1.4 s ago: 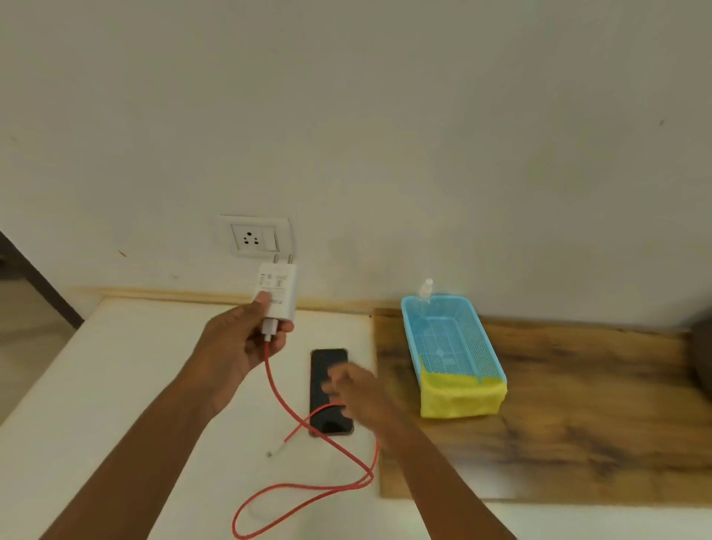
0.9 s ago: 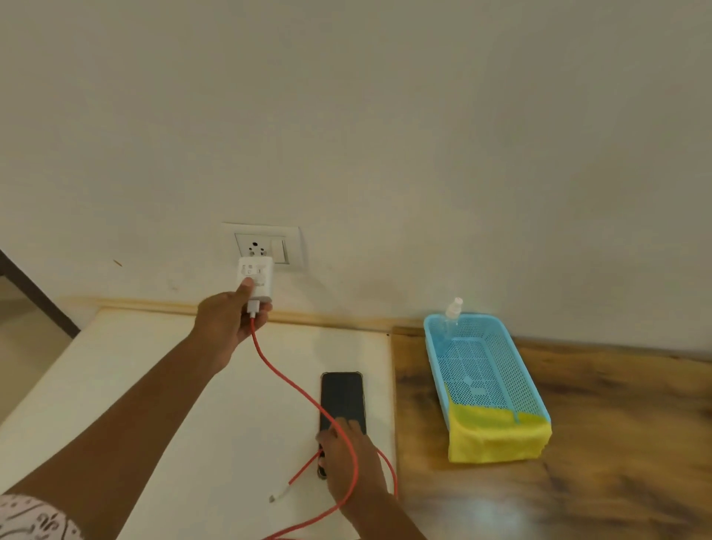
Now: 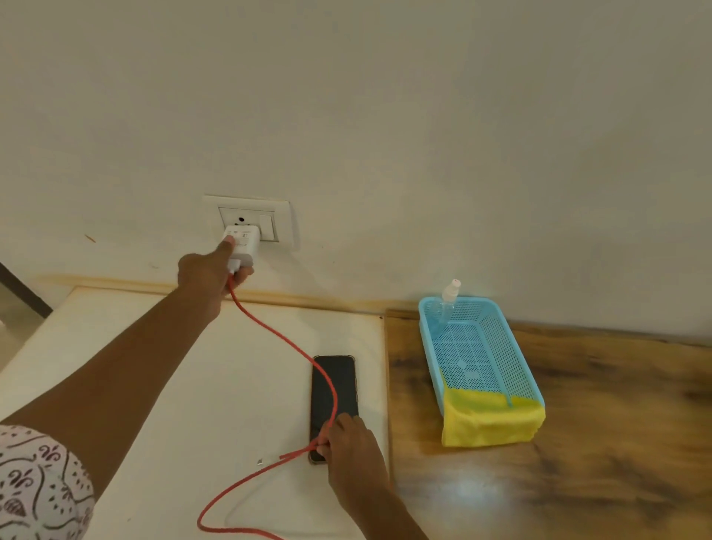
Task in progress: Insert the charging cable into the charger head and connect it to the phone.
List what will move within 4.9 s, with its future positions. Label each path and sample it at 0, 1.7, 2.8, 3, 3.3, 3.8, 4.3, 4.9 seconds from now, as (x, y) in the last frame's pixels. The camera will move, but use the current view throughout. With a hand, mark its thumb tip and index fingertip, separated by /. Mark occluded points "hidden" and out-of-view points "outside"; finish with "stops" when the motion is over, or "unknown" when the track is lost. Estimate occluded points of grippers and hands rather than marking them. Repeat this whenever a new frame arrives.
red charging cable: (306, 449) (208, 467) (217, 443) (222, 439) stops
left hand: (232, 237)/(227, 256) (173, 498)/(165, 503) (322, 440)/(315, 405) (320, 435)/(315, 413) stops
right hand: (315, 439)/(319, 427) (381, 420)/(374, 426) (339, 468)/(344, 463) (340, 470)/(343, 464) (339, 473)/(344, 463) (331, 468)/(341, 455) (322, 490)/(332, 488) (340, 476)/(338, 481)

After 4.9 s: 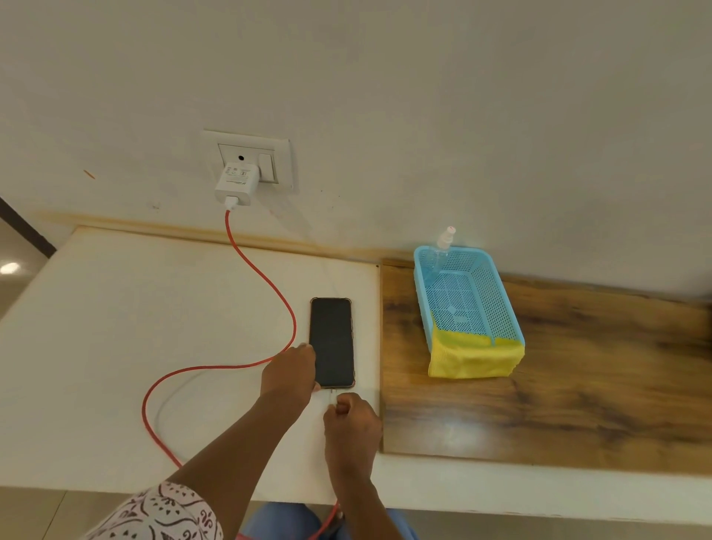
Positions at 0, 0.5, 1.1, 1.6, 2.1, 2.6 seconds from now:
left hand: (314, 369)/(310, 351) (312, 368)/(308, 351) (312, 370)/(309, 353) (325, 381)/(314, 343) (315, 217)/(272, 182) (313, 229)/(271, 177)
right hand: (333, 401)/(331, 404) (329, 393)/(331, 393) (331, 390)/(330, 392) (326, 386)/(330, 391) stops

